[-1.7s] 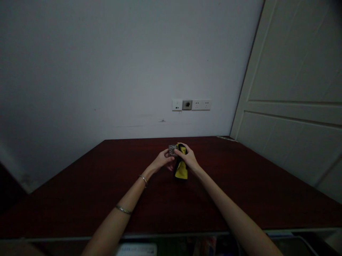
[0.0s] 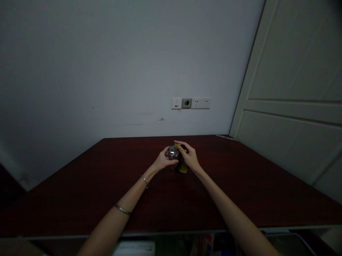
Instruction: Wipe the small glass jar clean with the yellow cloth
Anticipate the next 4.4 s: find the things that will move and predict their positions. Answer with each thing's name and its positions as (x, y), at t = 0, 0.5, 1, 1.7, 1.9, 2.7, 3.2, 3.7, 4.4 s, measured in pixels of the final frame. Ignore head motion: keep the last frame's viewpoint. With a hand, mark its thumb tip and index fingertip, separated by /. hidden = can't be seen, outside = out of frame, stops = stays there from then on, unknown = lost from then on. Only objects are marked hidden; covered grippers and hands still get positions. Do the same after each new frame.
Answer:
yellow and black cloth: (182, 160) (181, 158) (180, 157) (177, 152) (180, 151) (176, 155) (177, 155) (177, 156) (180, 158)
right hand: (179, 147)/(175, 142) (177, 146)/(173, 142) (178, 151)/(172, 146) (172, 152)/(169, 148) (171, 147)/(167, 144) (171, 155)/(167, 150) (172, 154)/(169, 150) (171, 154)/(169, 150) (176, 150)/(175, 146)

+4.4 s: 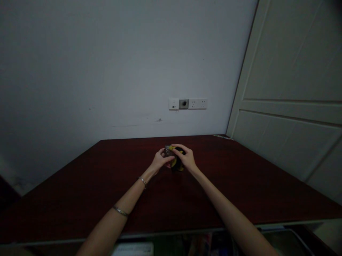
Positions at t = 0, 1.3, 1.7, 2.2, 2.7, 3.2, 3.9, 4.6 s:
left hand: (175, 157)/(170, 150) (175, 163)/(173, 151) (177, 162)/(173, 150) (178, 161)/(173, 150) (178, 161)/(174, 150) (176, 160)/(172, 148) (178, 164)/(173, 150) (177, 160)/(172, 149)

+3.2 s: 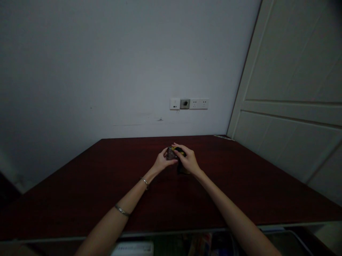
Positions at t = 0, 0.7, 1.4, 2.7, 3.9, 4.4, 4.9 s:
left hand: (177, 160)/(173, 148) (179, 164)/(174, 150) (178, 160)/(173, 149) (175, 155)/(171, 148) (172, 152)/(174, 155) (176, 160)/(172, 147) (176, 158)/(172, 148)
right hand: (176, 151)/(172, 146) (174, 152)/(168, 150) (177, 149)/(172, 145) (174, 153)/(169, 149) (171, 158)/(174, 141) (172, 153)/(175, 141) (175, 149)/(172, 143)

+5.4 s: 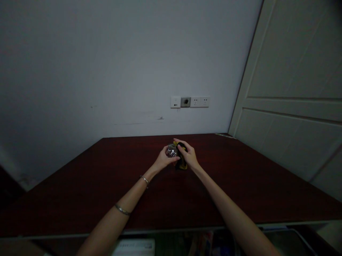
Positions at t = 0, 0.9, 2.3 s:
yellow and black cloth: (181, 156) (179, 159) (174, 153)
right hand: (179, 145)/(175, 141) (178, 147)/(174, 143) (172, 153)/(162, 149)

